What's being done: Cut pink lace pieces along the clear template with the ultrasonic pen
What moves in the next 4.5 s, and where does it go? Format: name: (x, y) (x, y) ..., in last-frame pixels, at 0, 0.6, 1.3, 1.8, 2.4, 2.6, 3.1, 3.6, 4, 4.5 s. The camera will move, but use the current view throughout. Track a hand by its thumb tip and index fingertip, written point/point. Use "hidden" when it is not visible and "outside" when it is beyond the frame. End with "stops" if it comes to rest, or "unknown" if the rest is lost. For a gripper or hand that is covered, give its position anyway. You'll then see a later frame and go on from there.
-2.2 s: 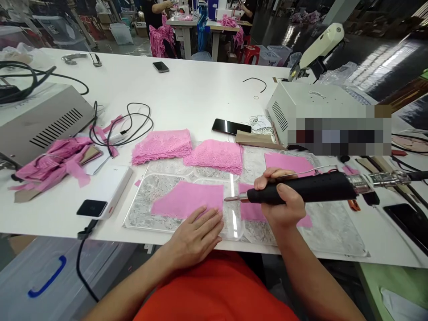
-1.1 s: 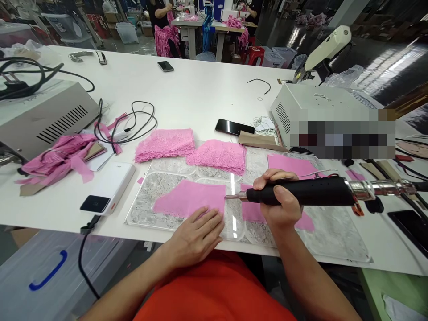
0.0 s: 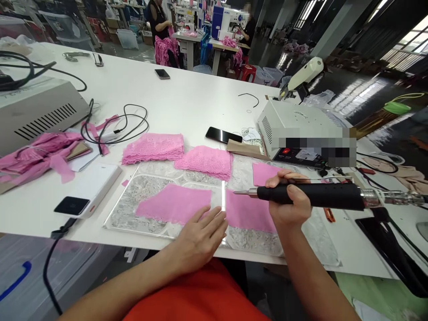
black ultrasonic pen: (317, 194) (311, 189) (302, 187) (301, 187) (301, 186) (335, 190) (359, 207) (369, 209) (375, 215) (373, 214)
left hand: (222, 232)/(229, 224) (238, 218)/(239, 206) (237, 219)/(238, 205) (237, 219)/(238, 205) (237, 217)/(238, 204) (237, 215)/(238, 203) (238, 212)/(239, 200) (249, 215)/(251, 204) (270, 224)/(271, 208) (268, 225)/(269, 208)
right hand: (287, 189)/(287, 180) (282, 182)/(283, 175) (275, 180)/(276, 173) (274, 181)/(275, 175) (273, 179)/(275, 176) (300, 181)/(302, 175) (327, 198)/(328, 190) (338, 198)/(336, 191) (343, 203)/(342, 194) (340, 201)/(340, 192)

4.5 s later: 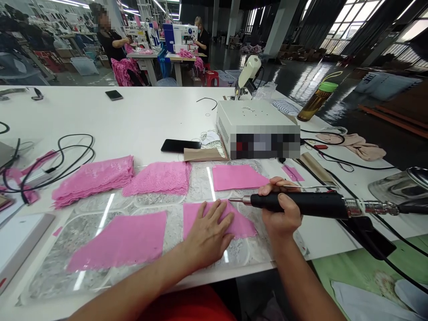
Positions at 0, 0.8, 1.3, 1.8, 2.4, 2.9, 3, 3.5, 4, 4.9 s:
black ultrasonic pen: (308, 204) (305, 203) (303, 203) (354, 222) (371, 243) (368, 241) (366, 240) (342, 229) (338, 228) (319, 218)
right hand: (280, 197)/(279, 187) (276, 196)/(277, 186) (273, 196)/(274, 190) (316, 213)/(312, 203) (330, 230)/(326, 217) (327, 228)/(321, 220) (327, 229)/(321, 219) (305, 221)/(303, 209) (304, 220)/(301, 212) (286, 212)/(285, 204)

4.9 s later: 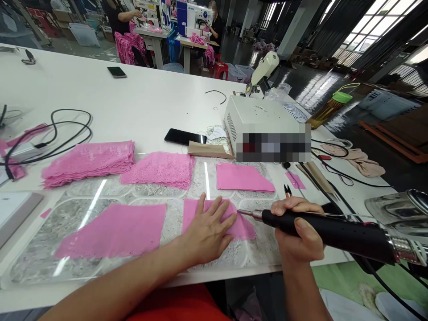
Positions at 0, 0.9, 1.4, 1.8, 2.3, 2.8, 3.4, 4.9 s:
black ultrasonic pen: (333, 232) (330, 230) (332, 228) (306, 214) (298, 212) (298, 212) (283, 209) (260, 209)
left hand: (233, 236)/(236, 216) (233, 236)/(236, 215) (234, 236)/(235, 215) (201, 232)/(202, 215) (197, 233)/(198, 215) (198, 236)/(198, 215) (198, 239)/(197, 215) (181, 281)/(188, 254)
right hand: (297, 221)/(296, 212) (295, 219)/(296, 211) (298, 217)/(297, 206) (272, 205)/(274, 196) (263, 205)/(264, 195) (261, 204)/(262, 198) (246, 204)/(246, 196) (221, 209)/(220, 199)

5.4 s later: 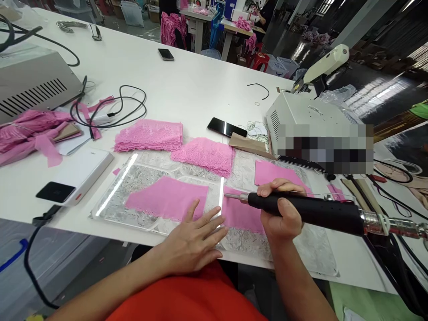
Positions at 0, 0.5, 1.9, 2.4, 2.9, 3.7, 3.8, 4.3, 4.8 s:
black ultrasonic pen: (310, 211) (314, 216) hidden (351, 275) stops
pink lined lace piece: (169, 198) (169, 198) (169, 198) (169, 198) (169, 198) hidden hidden hidden (172, 213)
pink lined lace piece: (247, 214) (247, 214) (250, 201) (197, 201) (183, 201) (174, 204) (175, 203) (170, 206) (158, 213)
left hand: (221, 251)/(228, 231) (221, 251)/(228, 231) (285, 232)/(286, 231) (181, 172)/(176, 178) (150, 193)/(145, 194) (142, 199)/(144, 202) (142, 198)/(144, 199) (128, 209)/(139, 199) (120, 187)/(122, 195)
right hand: (280, 202)/(282, 193) (285, 209)/(283, 198) unknown

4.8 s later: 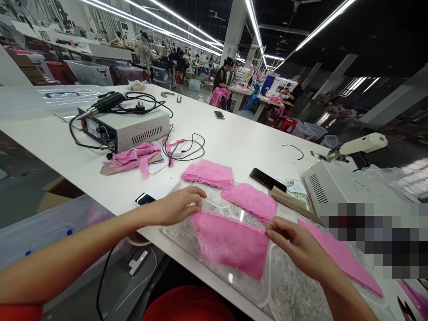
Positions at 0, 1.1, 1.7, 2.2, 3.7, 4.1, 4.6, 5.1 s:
pink lined lace piece: (230, 242) (209, 169) stops
sheer pink lace piece: hidden (251, 195) (244, 195) (215, 229) stops
left hand: (200, 209)/(197, 216) (230, 198)/(228, 199) (235, 186)/(234, 191) (201, 209)/(199, 214) (230, 199)/(230, 193) (229, 196)/(227, 199) unknown
right hand: (266, 230)/(271, 242) (249, 211)/(247, 205) (260, 203)/(255, 199) (246, 239)/(237, 236) (250, 207)/(246, 203) (250, 207)/(245, 203) (237, 201)/(235, 198) (237, 195)/(235, 199)

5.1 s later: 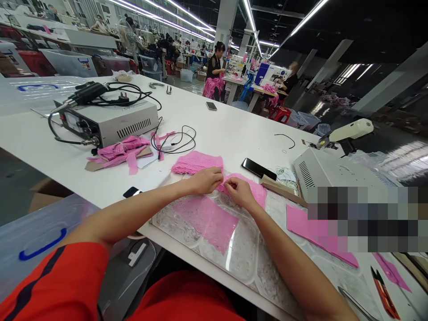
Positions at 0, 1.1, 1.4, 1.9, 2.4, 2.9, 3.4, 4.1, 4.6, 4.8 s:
sheer pink lace piece: (239, 185) (297, 217) (279, 252) (276, 252) (276, 252) (276, 252) (276, 252) hidden hidden hidden
plain pink fabric piece: hidden hidden (326, 228) (326, 228) (324, 227) (328, 228) (329, 231) (291, 253) stops
left hand: (220, 181)/(219, 186) (268, 213)/(268, 211) (254, 244)/(258, 250) (299, 220)/(296, 213) (299, 220)/(297, 214) (303, 220)/(299, 214) (312, 222)/(305, 224) (269, 255)/(263, 258) (265, 254)/(259, 260) (262, 258)/(258, 259)
right hand: (226, 185)/(224, 188) (328, 223)/(323, 227) (322, 289)/(325, 305) (322, 226)/(314, 221) (320, 230)/(313, 225) (316, 227)/(308, 225) (321, 234)/(314, 229) (323, 288)/(311, 269) stops

